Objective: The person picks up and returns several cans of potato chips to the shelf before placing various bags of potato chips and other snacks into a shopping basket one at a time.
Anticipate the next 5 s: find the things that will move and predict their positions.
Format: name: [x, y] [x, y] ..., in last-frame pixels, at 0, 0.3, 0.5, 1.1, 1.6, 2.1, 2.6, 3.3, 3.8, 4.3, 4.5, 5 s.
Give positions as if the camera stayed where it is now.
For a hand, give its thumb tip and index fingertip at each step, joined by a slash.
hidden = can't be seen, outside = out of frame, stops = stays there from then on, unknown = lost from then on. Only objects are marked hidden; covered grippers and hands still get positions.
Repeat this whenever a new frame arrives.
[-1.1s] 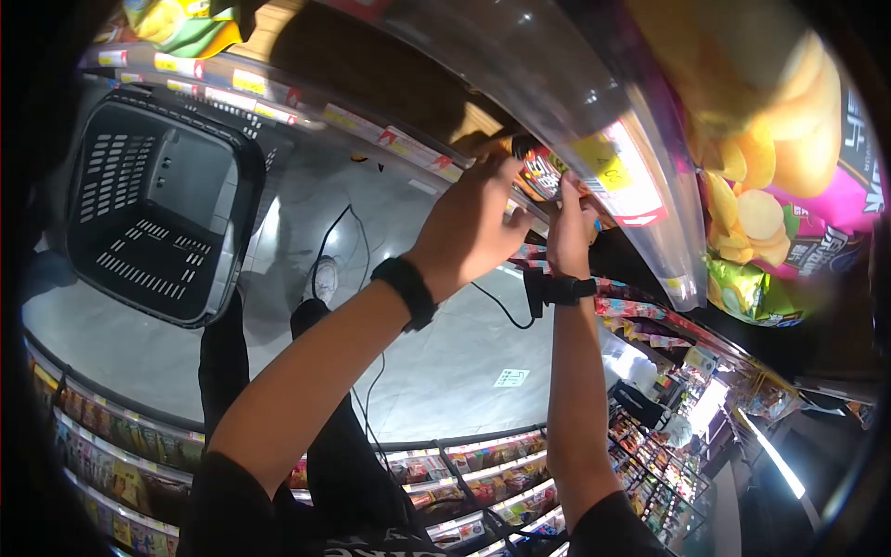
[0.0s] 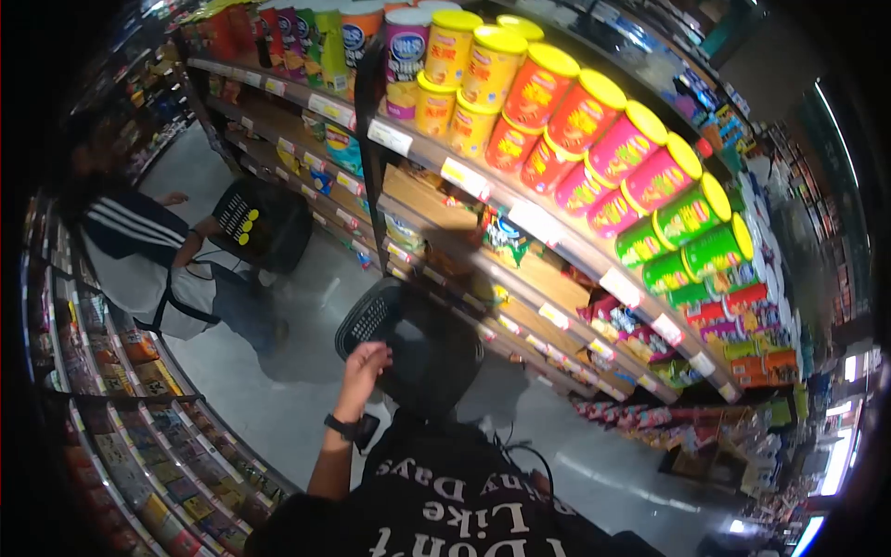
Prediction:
green barbecue chip bag: [504, 237] [504, 237] [504, 237] [504, 237] [509, 239] [460, 291] [404, 311] [388, 340] stops
left hand: [381, 352]/[387, 348] [382, 339]/[390, 335] [388, 343]/[394, 337] [441, 282]/[441, 270] [498, 246]/[498, 212] [433, 271]/[436, 268] [393, 318]/[387, 310] [387, 339]/[382, 341] [389, 344]/[383, 345] [419, 328]/[420, 327] [451, 317]/[447, 310] [572, 361]/[568, 334]
right hand: [523, 480]/[529, 477] [517, 463]/[517, 461] [516, 457]/[516, 456] [564, 329]/[566, 315] [531, 250]/[531, 245] [501, 274]/[487, 272] [413, 320]/[416, 306] [396, 341]/[397, 336] [394, 341]/[395, 334] [433, 351]/[433, 349] [456, 347]/[455, 347] [620, 346]/[626, 341]

